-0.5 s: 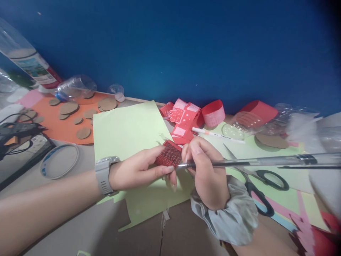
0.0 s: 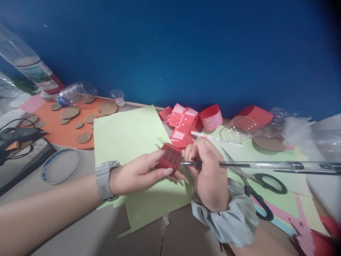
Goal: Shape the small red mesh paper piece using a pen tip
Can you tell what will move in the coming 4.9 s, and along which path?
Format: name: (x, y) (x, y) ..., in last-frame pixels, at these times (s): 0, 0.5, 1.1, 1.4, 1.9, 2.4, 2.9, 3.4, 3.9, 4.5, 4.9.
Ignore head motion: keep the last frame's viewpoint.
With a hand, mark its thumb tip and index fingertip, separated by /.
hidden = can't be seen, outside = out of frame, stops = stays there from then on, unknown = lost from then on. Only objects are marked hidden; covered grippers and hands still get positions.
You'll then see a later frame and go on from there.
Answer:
clear pen with black cap: (259, 165) (258, 172) (256, 171) (252, 170) (245, 175) (242, 173) (240, 170) stops
left hand: (174, 169)/(181, 170) (174, 167)/(180, 174) (174, 173)/(180, 176) (173, 174)/(179, 178) (171, 176)/(169, 179) stops
right hand: (197, 141)/(195, 161) (197, 143)/(193, 162) (194, 144)/(192, 164) (193, 145)/(191, 164) (189, 150)/(186, 170) (180, 154)/(185, 168) (181, 154)/(184, 168) (180, 153)/(185, 168) (180, 151)/(185, 168) (182, 150)/(187, 167) (180, 153)/(185, 168)

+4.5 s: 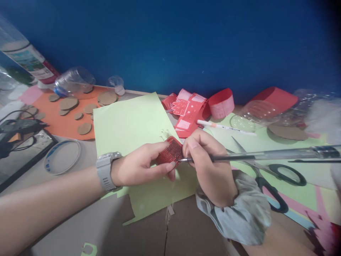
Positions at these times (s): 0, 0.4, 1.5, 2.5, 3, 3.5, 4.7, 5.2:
clear pen with black cap: (258, 156) (258, 158) (265, 156) (259, 159) (258, 158) (258, 156) (267, 161) (266, 162)

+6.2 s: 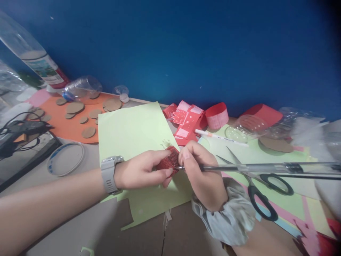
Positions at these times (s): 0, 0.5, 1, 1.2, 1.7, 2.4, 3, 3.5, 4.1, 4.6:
clear pen with black cap: (257, 169) (254, 169) (259, 166) (259, 165) (256, 165) (255, 161) (260, 159) (260, 161) (258, 159) (261, 162)

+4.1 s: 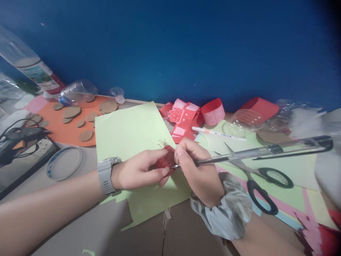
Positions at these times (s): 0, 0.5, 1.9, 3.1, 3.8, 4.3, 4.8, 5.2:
clear pen with black cap: (253, 153) (255, 156) (250, 157) (253, 158) (240, 159) (244, 156) (252, 161) (253, 161)
right hand: (177, 150)/(182, 163) (179, 147)/(184, 164) (178, 147)/(183, 163) (183, 143)/(185, 161) (176, 147)/(182, 161) (178, 147)/(183, 161) (177, 150)/(184, 163) (175, 151)/(183, 163)

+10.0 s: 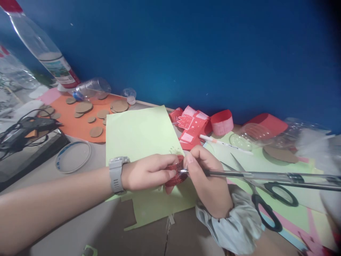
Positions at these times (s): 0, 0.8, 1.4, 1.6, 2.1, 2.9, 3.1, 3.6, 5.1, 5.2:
clear pen with black cap: (259, 176) (258, 178) (264, 177) (264, 177) (255, 176) (269, 181) (267, 181) (265, 179) (263, 172) (262, 173)

